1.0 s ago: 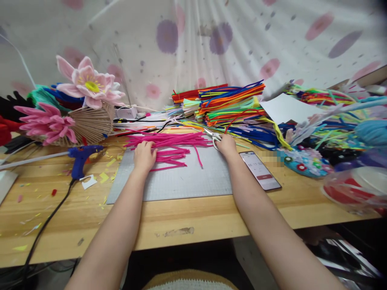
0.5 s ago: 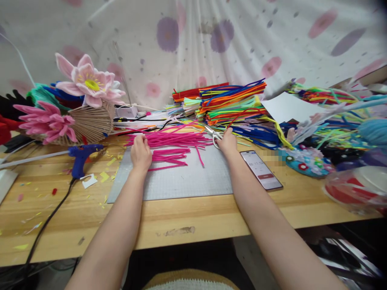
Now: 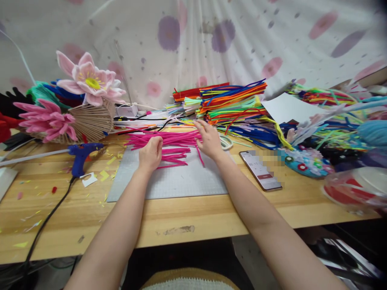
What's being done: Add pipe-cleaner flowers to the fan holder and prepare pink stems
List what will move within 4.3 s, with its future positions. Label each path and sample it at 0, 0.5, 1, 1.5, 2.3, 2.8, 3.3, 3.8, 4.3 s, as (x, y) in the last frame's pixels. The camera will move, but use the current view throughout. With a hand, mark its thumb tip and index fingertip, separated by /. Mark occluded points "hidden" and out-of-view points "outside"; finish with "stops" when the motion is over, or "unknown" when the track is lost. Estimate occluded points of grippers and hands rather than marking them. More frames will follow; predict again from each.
white-handled scissors: (222, 141) (222, 141) (222, 141) (222, 141) (219, 138) (217, 137) (202, 133) (185, 143) (188, 141)
long pink pipe cleaner: hidden (175, 121) (175, 125) (179, 126) (179, 143) (170, 142) (163, 137) (168, 139) (177, 137)
left hand: (161, 143)/(161, 140) (163, 140)/(168, 145) (176, 145)/(179, 145) (179, 145)/(181, 152) (168, 152)/(170, 159) (162, 151)/(164, 156) (156, 148)/(159, 153) (162, 149)/(163, 154) (169, 152)/(171, 156)
right hand: (200, 136)/(197, 124) (188, 136)/(188, 134) (179, 143)/(182, 143) (180, 144)/(182, 144) (209, 132)/(209, 133) (220, 140)/(221, 140) (203, 124)/(197, 135) (193, 132)/(176, 149) (199, 130)/(180, 143)

